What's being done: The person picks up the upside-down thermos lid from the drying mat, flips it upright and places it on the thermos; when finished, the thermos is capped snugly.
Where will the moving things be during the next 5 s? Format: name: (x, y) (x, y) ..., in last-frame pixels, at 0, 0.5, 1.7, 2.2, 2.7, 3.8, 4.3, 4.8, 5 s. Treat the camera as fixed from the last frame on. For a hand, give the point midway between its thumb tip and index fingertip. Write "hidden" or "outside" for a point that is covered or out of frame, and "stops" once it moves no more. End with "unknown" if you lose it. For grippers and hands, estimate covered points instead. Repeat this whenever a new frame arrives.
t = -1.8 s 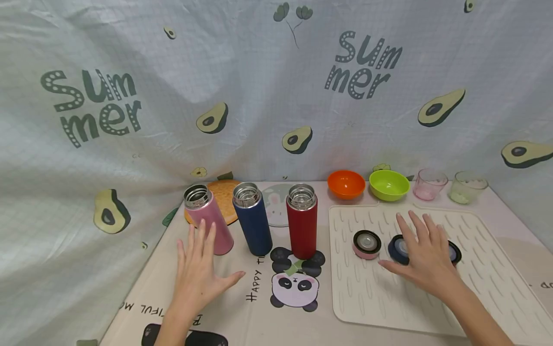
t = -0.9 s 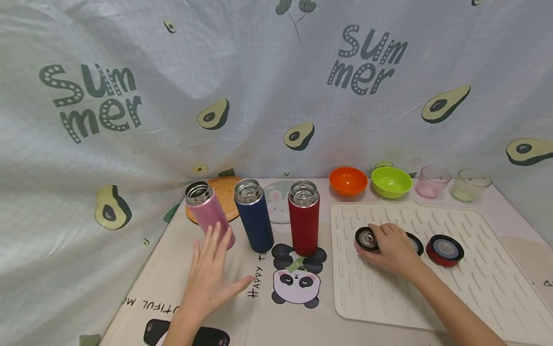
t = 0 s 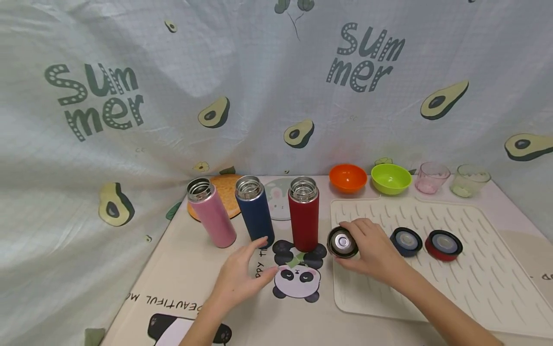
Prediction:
pink thermos lid: (343, 243) (318, 263) (299, 256) (310, 257) (308, 257) (252, 230) (214, 209) (192, 190) (190, 189)
left hand: (270, 251) (310, 261) (298, 256) (306, 255) (306, 258) (179, 207) (192, 201) stops
right hand: (335, 242) (309, 264) (311, 260) (307, 257) (298, 255) (244, 232) (208, 210) (183, 190) (182, 187)

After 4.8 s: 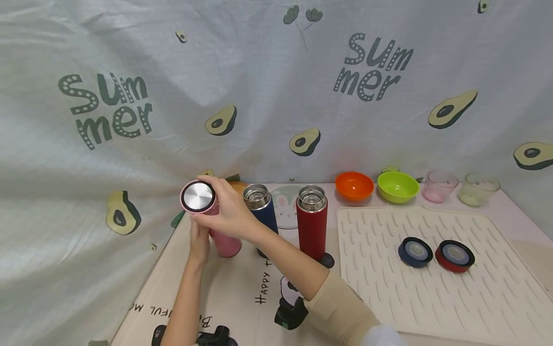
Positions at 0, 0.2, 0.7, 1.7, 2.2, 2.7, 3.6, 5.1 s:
right hand: (192, 198) (190, 194) (195, 188) stops

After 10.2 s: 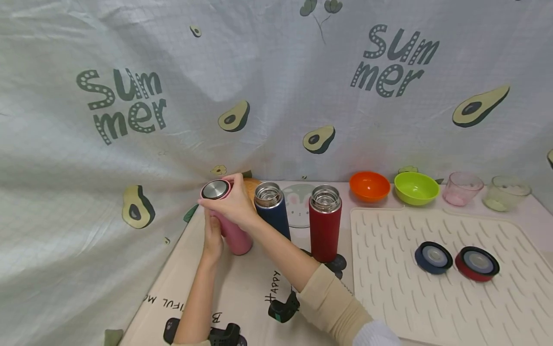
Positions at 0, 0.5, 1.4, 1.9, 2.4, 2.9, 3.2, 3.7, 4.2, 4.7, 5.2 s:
dark blue thermos lid: (434, 258) (434, 258) (434, 258) (434, 258) (434, 258) (434, 258) (434, 258) (434, 258) (435, 257) (427, 257) (375, 269)
left hand: (207, 202) (207, 203) (208, 202) (210, 203) (209, 202) (205, 208) (208, 232) (257, 268) (303, 285) (310, 280) (322, 287)
right hand: (209, 189) (210, 188) (209, 187) (210, 187) (212, 184) (246, 224) (314, 239) (408, 244) (427, 251) (417, 253) (364, 269)

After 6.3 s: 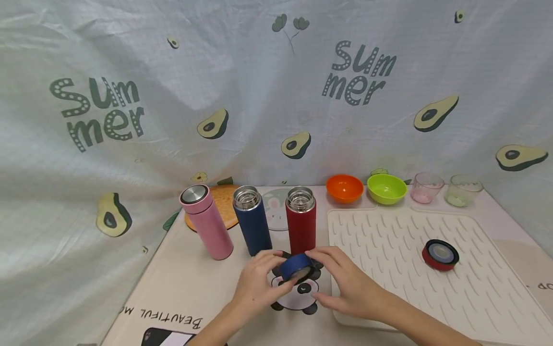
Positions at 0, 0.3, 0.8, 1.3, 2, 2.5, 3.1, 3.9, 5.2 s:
dark blue thermos lid: (296, 268) (289, 260) (299, 272) (288, 265) (259, 216) (246, 194) stops
left hand: (292, 274) (282, 260) (288, 269) (277, 259) (228, 204) (231, 203) (234, 203) (236, 206) (236, 207)
right hand: (304, 274) (307, 270) (292, 272) (281, 261) (253, 215) (238, 194) (236, 190) stops

